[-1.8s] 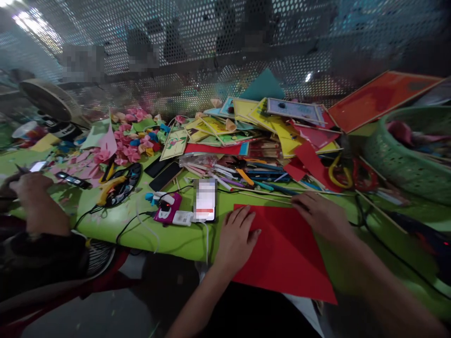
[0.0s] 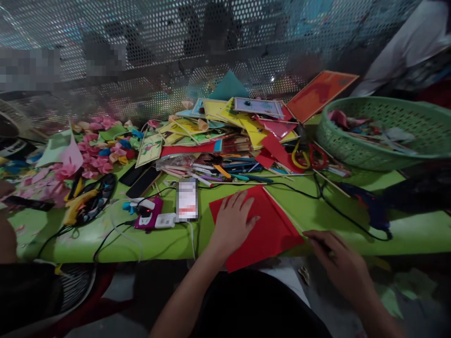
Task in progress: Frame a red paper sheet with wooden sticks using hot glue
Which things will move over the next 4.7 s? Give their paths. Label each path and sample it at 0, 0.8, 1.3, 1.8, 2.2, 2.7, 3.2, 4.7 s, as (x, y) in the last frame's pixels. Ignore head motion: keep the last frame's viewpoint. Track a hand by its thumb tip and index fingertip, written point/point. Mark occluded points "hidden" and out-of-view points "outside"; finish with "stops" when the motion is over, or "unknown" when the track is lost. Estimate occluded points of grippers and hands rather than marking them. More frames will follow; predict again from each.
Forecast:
thin wooden stick: (283, 212) (278, 211) (284, 218) (283, 217) (283, 218) (282, 217) (282, 217) (288, 204)
left hand: (255, 217)/(252, 201) (268, 215)/(266, 195) (269, 213)/(270, 195) (269, 212)/(269, 195) (270, 213)/(269, 195) (270, 213)/(268, 195) (270, 212)/(268, 195) (268, 216)/(268, 199)
right hand: (313, 241)/(305, 237) (303, 244)/(295, 238) (313, 241)/(303, 237) (311, 245)/(303, 242) (307, 246)/(301, 241) (305, 246)/(299, 240) (303, 245)/(299, 240) (322, 220)/(323, 223)

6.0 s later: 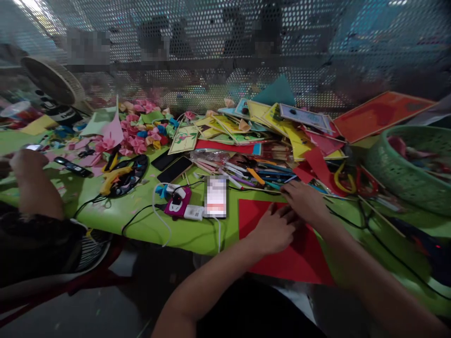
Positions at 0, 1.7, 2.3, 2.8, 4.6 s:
thin wooden stick: (266, 191) (306, 194) (273, 192) (268, 199) (321, 203)
left hand: (293, 232)/(303, 221) (303, 277)/(297, 255) (283, 259)/(286, 236) (281, 261)/(277, 235) (268, 251)/(276, 235)
right hand: (283, 190)/(281, 193) (334, 185)/(317, 179) (304, 199)/(290, 195) (292, 201)/(285, 199) unknown

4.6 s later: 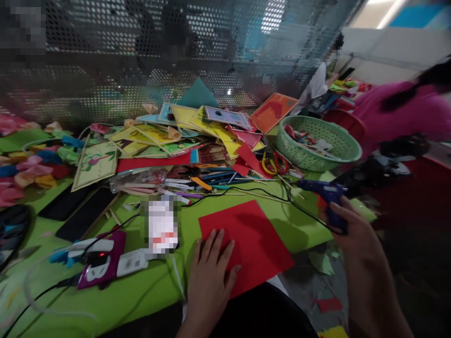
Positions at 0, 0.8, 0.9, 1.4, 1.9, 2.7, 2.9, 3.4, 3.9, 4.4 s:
blue hot glue gun: hidden (245, 218) (239, 219) (231, 217) stops
left hand: (231, 261)/(234, 240) (242, 266)/(236, 242) stops

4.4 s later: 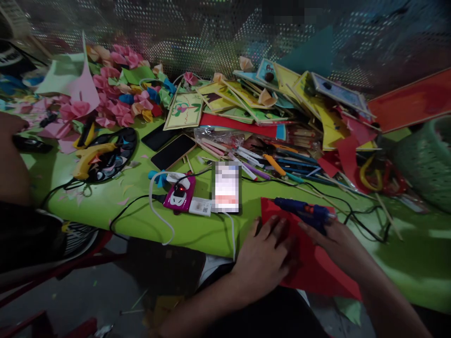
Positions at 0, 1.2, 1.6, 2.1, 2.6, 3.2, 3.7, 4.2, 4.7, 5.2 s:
blue hot glue gun: (308, 212) (311, 214) (303, 213) (307, 213) (310, 214) (313, 216) stops
right hand: (298, 222)/(298, 225) (300, 224)/(301, 228) (293, 222)/(293, 225) (297, 224)/(298, 227) (300, 225)/(300, 228) (303, 225)/(301, 227) (303, 225)/(301, 226) (304, 226)/(303, 229) (309, 225)/(306, 229) (306, 225)/(307, 232)

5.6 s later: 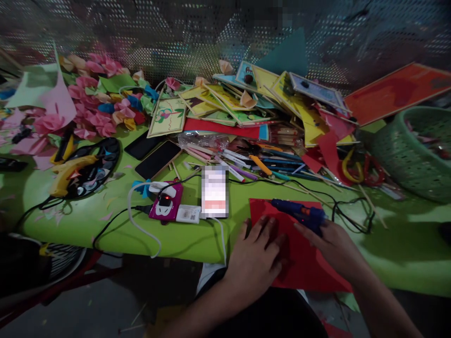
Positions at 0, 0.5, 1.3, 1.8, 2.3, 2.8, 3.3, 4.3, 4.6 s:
blue hot glue gun: (303, 213) (303, 213) (303, 215) (302, 214) (310, 216) (314, 217) (313, 218) (317, 218) (312, 217)
right hand: (294, 224)/(297, 232) (295, 224)/(294, 228) (295, 225)/(293, 226) (293, 223)/(291, 224) (301, 225)/(303, 231) (305, 227)/(306, 234) (304, 228)/(305, 235) (308, 227)/(306, 232) (304, 226)/(302, 231)

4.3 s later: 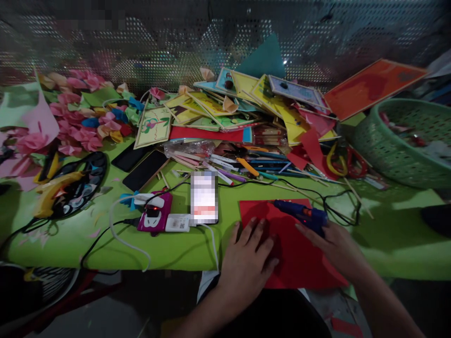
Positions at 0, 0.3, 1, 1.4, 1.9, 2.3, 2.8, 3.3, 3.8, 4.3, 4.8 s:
right hand: (297, 225)/(297, 230) (293, 224)/(293, 229) (298, 225)/(299, 233) (299, 225)/(299, 232) (299, 225)/(302, 234) (305, 226)/(305, 231) stops

